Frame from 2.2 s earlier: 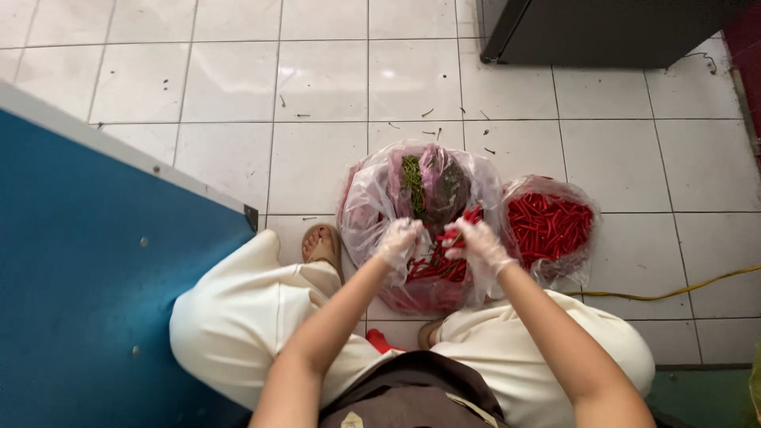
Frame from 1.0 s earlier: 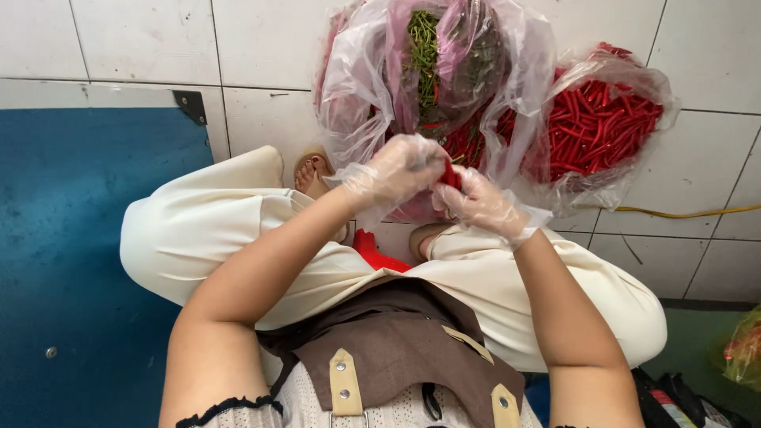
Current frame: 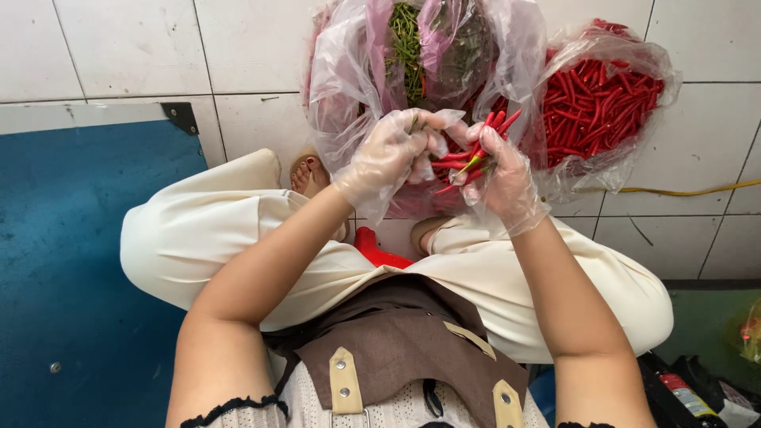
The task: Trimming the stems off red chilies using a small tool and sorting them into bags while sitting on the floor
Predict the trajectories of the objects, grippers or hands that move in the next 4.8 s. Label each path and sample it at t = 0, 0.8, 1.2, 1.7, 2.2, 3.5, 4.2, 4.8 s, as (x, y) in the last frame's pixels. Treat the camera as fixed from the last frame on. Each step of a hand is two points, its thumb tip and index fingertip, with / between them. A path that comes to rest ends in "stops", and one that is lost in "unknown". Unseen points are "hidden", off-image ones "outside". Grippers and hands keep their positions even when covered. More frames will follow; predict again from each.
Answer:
bunch of red chilies: (478, 151) (464, 168) (477, 151) (485, 148) (471, 164) (472, 145) (477, 146) (493, 141)
handful of green chili stems: (415, 125) (407, 112) (403, 106) (430, 135) (442, 156) (423, 106) hidden hidden
left hand: (427, 134)/(441, 124) (459, 183)/(446, 191) (423, 107)/(420, 110) (446, 140)/(449, 142) (460, 157)/(465, 158) (437, 100)/(445, 94) (451, 149)/(462, 146) (443, 142)/(445, 142)
right hand: (492, 132)/(477, 138) (457, 146)/(448, 160) (480, 124)/(454, 144) (466, 134)/(462, 134) (465, 175)/(453, 147) (456, 141)/(453, 138) (476, 126)/(466, 133) (515, 116)/(498, 109)

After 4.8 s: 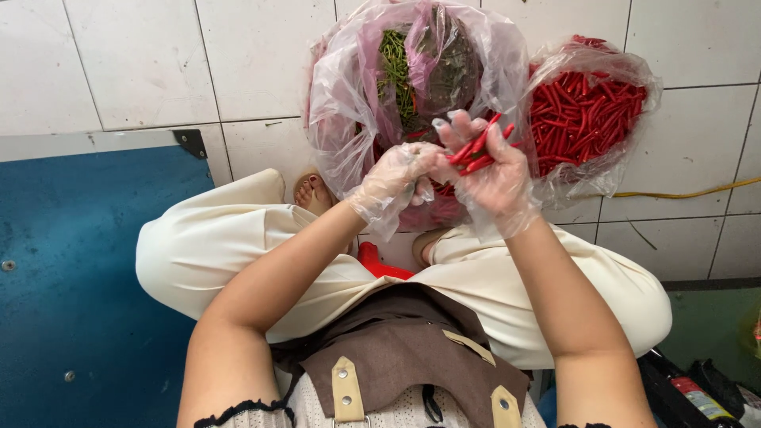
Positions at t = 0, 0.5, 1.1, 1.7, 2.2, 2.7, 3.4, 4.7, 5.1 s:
bunch of red chilies: (478, 149) (451, 160) (469, 142) (467, 162) (469, 159) (491, 145) (489, 148) (494, 144) (472, 157)
left hand: (431, 153)/(434, 152) (424, 133)/(419, 141) (428, 147)/(435, 155) (438, 167)/(448, 182) (423, 157)/(429, 168) (396, 74)/(394, 89) (377, 91)/(373, 108) (424, 158)/(427, 147) (428, 134)/(430, 148)
right hand: (497, 124)/(480, 119) (435, 160)/(433, 153) (449, 140)/(448, 139) (459, 139)/(457, 157) (463, 137)/(454, 149) (505, 123)/(492, 122) (504, 122)/(492, 117) (525, 102)/(516, 118) (497, 115)/(488, 126)

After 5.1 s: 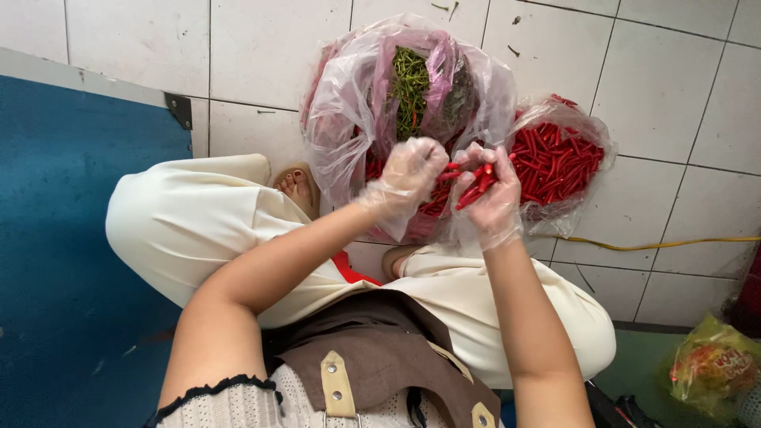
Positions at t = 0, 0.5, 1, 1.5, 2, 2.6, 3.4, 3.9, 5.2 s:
bunch of red chilies: (476, 183) (470, 176) (467, 191) (553, 178) hidden hidden hidden hidden hidden
pink bag of green stems: (423, 89) (423, 89) (423, 89) (423, 89) (429, 85) (447, 84) (437, 100) stops
left hand: (444, 153)/(444, 167) (458, 145)/(448, 161) (443, 179)/(453, 183) (417, 84)/(410, 79) (377, 90)/(369, 73) (370, 48)/(370, 63) (358, 167)/(362, 162) (396, 176)/(396, 171) (444, 152)/(433, 166)
right hand: (505, 149)/(496, 158) (446, 170)/(448, 173) (458, 160)/(457, 172) (572, 161)/(578, 159) (450, 105)/(458, 101) (514, 77)/(512, 74) (448, 206)/(444, 201) (455, 180)/(457, 172) (463, 169)/(453, 169)

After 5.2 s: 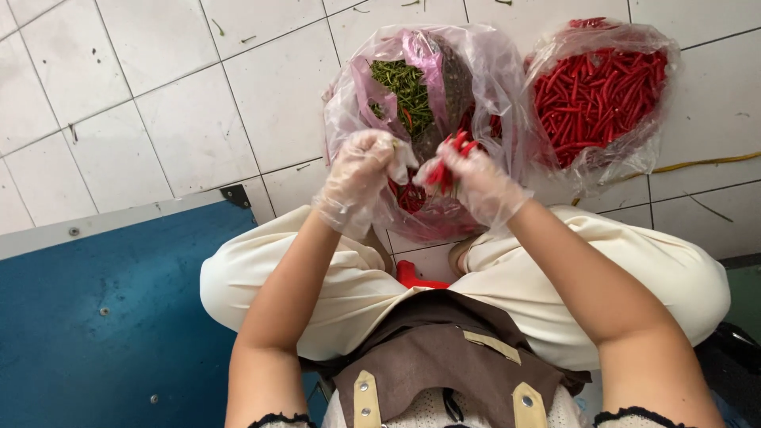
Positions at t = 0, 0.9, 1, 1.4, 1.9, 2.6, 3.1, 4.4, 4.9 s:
bunch of red chilies: (449, 159) (457, 155) (452, 166) (469, 144) (461, 154) (454, 167) (464, 154) stops
left hand: (393, 145)/(389, 162) (436, 184)/(441, 190) (442, 202)/(445, 206) (417, 168)/(433, 156) (456, 174)/(446, 183) (451, 186)/(457, 178) (417, 161)/(419, 169) (461, 191)/(472, 175) (467, 194)/(464, 198)
right hand: (444, 149)/(439, 152) (451, 141)/(444, 144) (441, 154)/(438, 155) (466, 132)/(462, 123) (470, 131)/(453, 136) (452, 142)/(436, 156) (472, 128)/(463, 139) (480, 127)/(454, 128) (464, 132)/(462, 144)

